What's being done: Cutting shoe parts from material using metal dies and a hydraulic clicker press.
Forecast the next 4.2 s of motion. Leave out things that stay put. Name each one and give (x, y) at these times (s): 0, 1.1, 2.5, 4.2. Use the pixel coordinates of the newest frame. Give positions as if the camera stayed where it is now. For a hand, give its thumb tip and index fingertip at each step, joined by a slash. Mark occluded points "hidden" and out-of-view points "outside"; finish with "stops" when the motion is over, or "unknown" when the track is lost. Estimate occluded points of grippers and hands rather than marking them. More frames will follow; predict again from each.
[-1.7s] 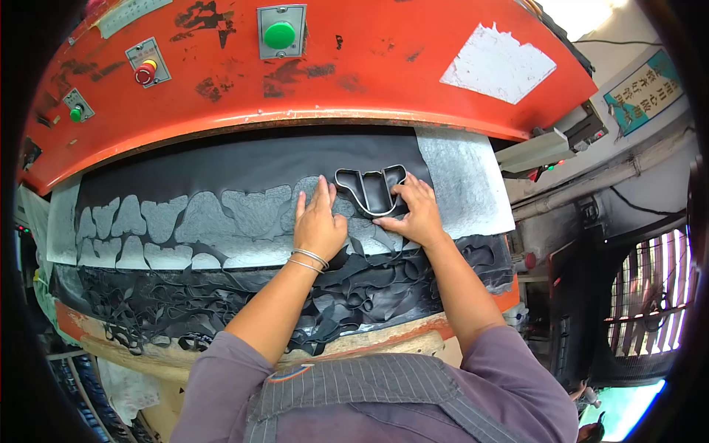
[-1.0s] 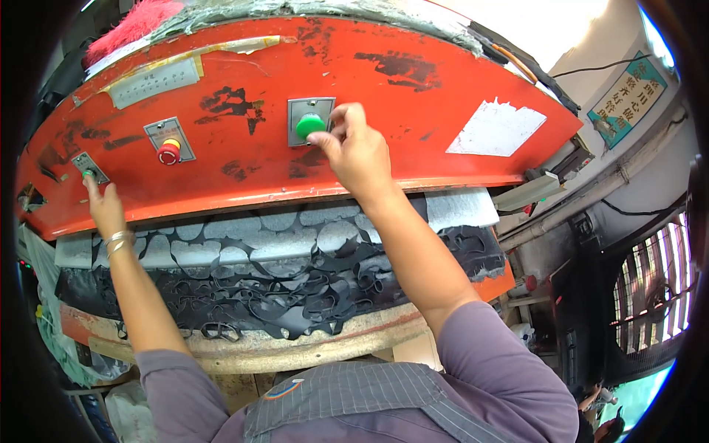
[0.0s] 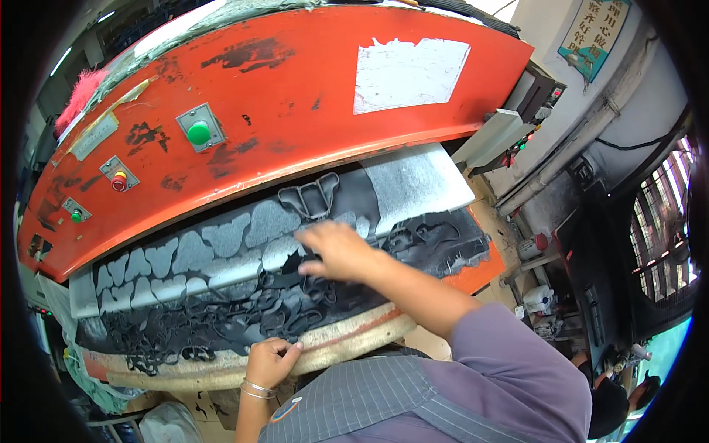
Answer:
large metal cutting die: (310, 197) (356, 211) (358, 199) (369, 193)
stack of cut black shoe pieces: hidden (270, 297) (335, 266) (318, 251)
sliding press table with white cutting board: (271, 271) (286, 265) stops
left hand: (298, 347)/(292, 351) (227, 275)/(247, 276) (340, 229)/(335, 217) (357, 249)/(352, 240)
right hand: (306, 276)/(301, 243) (342, 206)/(344, 202) (355, 181)/(349, 179) (389, 215)/(392, 197)

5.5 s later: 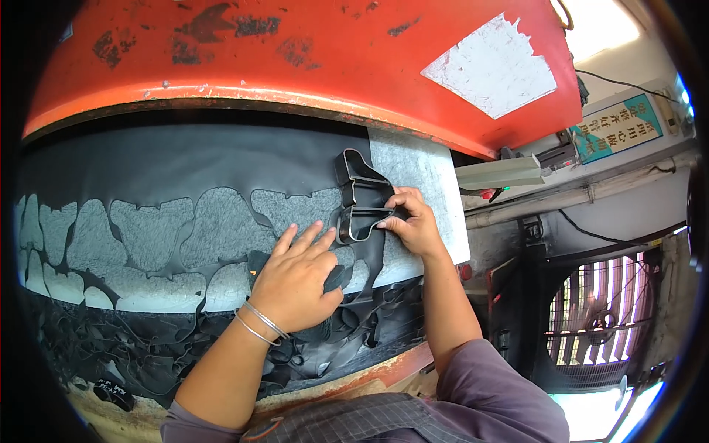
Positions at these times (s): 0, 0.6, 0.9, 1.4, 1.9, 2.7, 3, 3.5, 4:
large metal cutting die: (362, 197) (362, 191) (365, 207) (352, 222) (338, 343) (327, 343) stops
small curved metal cutting die: hidden hidden hidden hidden hidden (162, 368) (205, 294) (343, 208) (338, 219)
stack of cut black shoe pieces: (268, 269) (267, 263) (312, 300) (301, 305) hidden outside outside hidden hidden
left hand: (335, 289)/(325, 270) (332, 279)/(324, 261) (324, 271)/(319, 245) (309, 254)/(303, 231) unknown
right hand: (376, 226)/(387, 206) (376, 222)/(386, 201) (382, 238)/(391, 215) (371, 218)/(365, 214) (346, 382)/(328, 363) (183, 375)/(156, 366) (233, 314)/(216, 280) (346, 238)/(342, 205) (346, 246)/(357, 210)

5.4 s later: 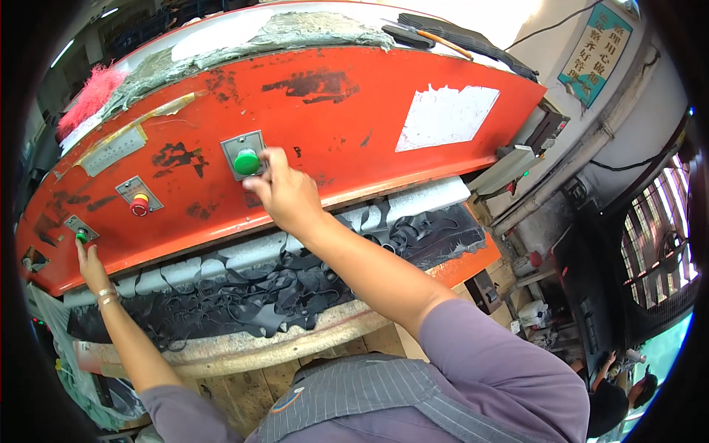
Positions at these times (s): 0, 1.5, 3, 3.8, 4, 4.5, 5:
small curved metal cutting die: hidden (367, 185) hidden (370, 184) (366, 171) (365, 175) (356, 164)
sliding press table with white cutting board: (271, 293) (271, 293) (278, 292) (298, 276) stops
left hand: (84, 253)/(72, 246) (291, 352)/(286, 356) (300, 346)/(297, 343) (306, 350)/(294, 355) (307, 346)/(297, 352) (307, 346)/(297, 353) (131, 239)/(122, 234)
right hand: (240, 192)/(257, 169) (371, 197)/(376, 177) (339, 352)/(330, 332) (373, 193)/(379, 178) (368, 185)/(372, 165) (373, 192)/(374, 169) (292, 181)/(299, 145)

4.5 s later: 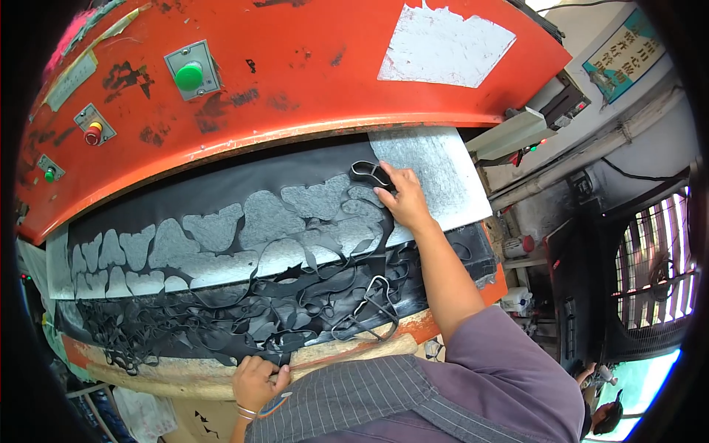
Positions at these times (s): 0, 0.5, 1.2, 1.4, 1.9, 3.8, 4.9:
small curved metal cutting die: (370, 174) (359, 191) hidden hidden hidden hidden hidden
sliding press table with white cutting board: (277, 277) (277, 277) (245, 281) (219, 276) (196, 219) (230, 254) (230, 254)
left hand: (283, 369)/(273, 375) (97, 248)/(89, 240) (286, 368)/(281, 362) (332, 352)/(324, 347) (356, 347)/(347, 345) outside (69, 289)/(70, 286)
right hand: (377, 193)/(382, 164) (266, 201)/(277, 150) (319, 380)/(309, 357) (350, 360)/(347, 345) (427, 149)/(435, 125) (69, 164)/(52, 139) (325, 44)/(340, 26)

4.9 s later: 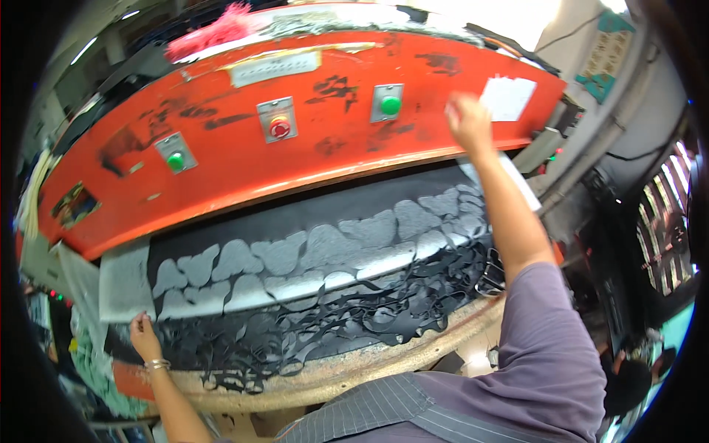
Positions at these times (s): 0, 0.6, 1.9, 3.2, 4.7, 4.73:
large metal cutting die: (491, 275) hidden (510, 289) (217, 357) (161, 281) (160, 280)
black leather sheet: (316, 233) (335, 238) (317, 258) (265, 275) stops
left hand: (141, 317)/(141, 314) (151, 239)/(143, 245) (245, 342)/(225, 317) (160, 313)/(159, 308) (162, 309)/(146, 287) (162, 309)/(146, 287)
right hand: (446, 110)/(453, 99) (486, 209)/(484, 198) (512, 303)/(516, 289) (253, 394)/(255, 390) (189, 297)/(179, 275) (189, 297)/(179, 275)

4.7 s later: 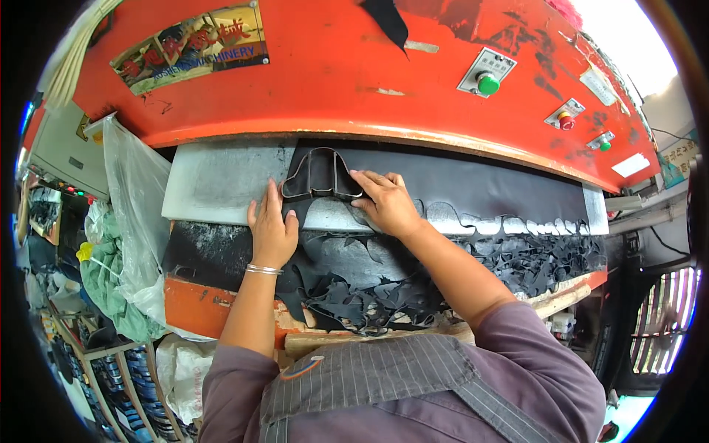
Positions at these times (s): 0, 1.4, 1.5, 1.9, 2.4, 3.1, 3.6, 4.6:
large metal cutting die: (322, 175) hidden hidden (309, 195) (377, 178) (385, 178) hidden hidden
sliding press table with white cutting board: (388, 238) (400, 299) (396, 286) (386, 243) (386, 243) (410, 240) (480, 284) (426, 280)
left hand: (290, 215)/(269, 181) (353, 343)/(342, 347) (353, 341)/(341, 346) (328, 254)/(315, 227) (348, 197)/(330, 162) (344, 195)/(329, 162) (520, 177)/(515, 178) (403, 337)/(392, 339)
right hand: (356, 205)/(354, 174) (410, 250)/(414, 234) (325, 239)/(312, 225) (304, 184)/(303, 180) (401, 175)/(408, 182) (382, 212)/(404, 166) (628, 176)/(630, 175) (377, 208)/(371, 204)

